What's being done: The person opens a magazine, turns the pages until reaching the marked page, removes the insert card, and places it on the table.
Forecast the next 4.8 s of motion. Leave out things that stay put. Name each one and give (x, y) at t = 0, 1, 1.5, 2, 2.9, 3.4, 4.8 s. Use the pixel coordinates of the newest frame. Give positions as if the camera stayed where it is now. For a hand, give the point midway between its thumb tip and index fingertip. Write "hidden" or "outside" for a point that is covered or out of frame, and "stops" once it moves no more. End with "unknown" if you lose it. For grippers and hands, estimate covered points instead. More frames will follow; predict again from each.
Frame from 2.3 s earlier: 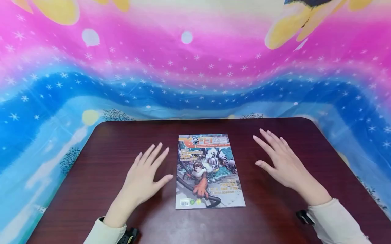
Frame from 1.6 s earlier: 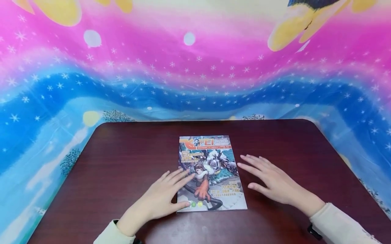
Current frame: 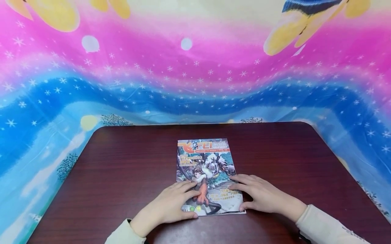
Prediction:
illustrated magazine: (207, 176) (207, 175) (207, 174) (206, 175) (191, 173) (183, 173) (178, 177)
left hand: (201, 204) (226, 190) (224, 184) (202, 170) (139, 170) (124, 184) (125, 204)
right hand: (235, 199) (228, 183) (227, 179) (234, 170) (236, 193) (238, 199) (238, 200)

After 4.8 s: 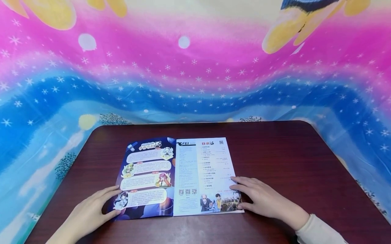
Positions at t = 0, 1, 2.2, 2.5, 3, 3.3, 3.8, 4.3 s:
left hand: (124, 203) (128, 199) (207, 183) (207, 179) (193, 176) (171, 175) (144, 181) (123, 190)
right hand: (236, 199) (230, 186) (208, 174) (206, 173) (214, 164) (222, 171) (232, 184) (235, 191)

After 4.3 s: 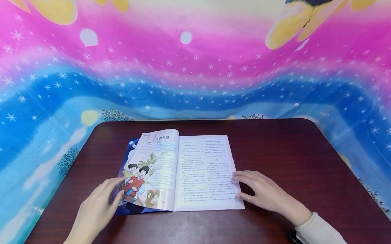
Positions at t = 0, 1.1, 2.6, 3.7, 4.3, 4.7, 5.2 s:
left hand: (125, 186) (130, 196) (137, 194) (200, 181) (198, 178) (184, 169) (154, 172)
right hand: (236, 188) (238, 195) (228, 179) (206, 170) (203, 169) (208, 165) (218, 171)

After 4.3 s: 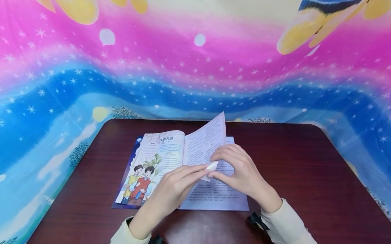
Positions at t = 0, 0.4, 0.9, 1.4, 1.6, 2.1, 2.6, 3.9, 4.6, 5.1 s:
left hand: (206, 176) (193, 167) (163, 168) (143, 173) (134, 176) (128, 184) (129, 192) (136, 197) (158, 189) (198, 183)
right hand: (211, 168) (216, 164) (225, 171) (235, 182) (238, 187) (242, 197) (242, 198) (239, 190) (229, 178) (218, 172)

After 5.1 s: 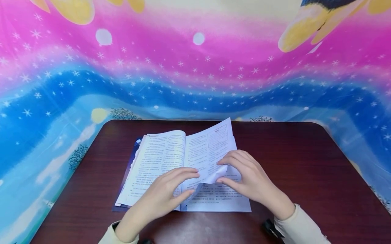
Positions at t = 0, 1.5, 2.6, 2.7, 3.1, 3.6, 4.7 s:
left hand: (199, 185) (192, 176) (141, 182) (139, 183) (129, 186) (128, 192) (135, 195)
right hand: (219, 173) (221, 172) (242, 194) (243, 195) (247, 199) (247, 199) (241, 189)

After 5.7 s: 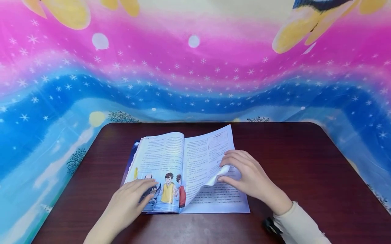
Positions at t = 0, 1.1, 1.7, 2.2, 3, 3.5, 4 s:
left hand: (158, 191) (208, 179) (189, 173) (161, 172) (134, 181) (133, 191) (134, 198)
right hand: (221, 174) (210, 171) (211, 176) (224, 182) (241, 194) (244, 199) (243, 198)

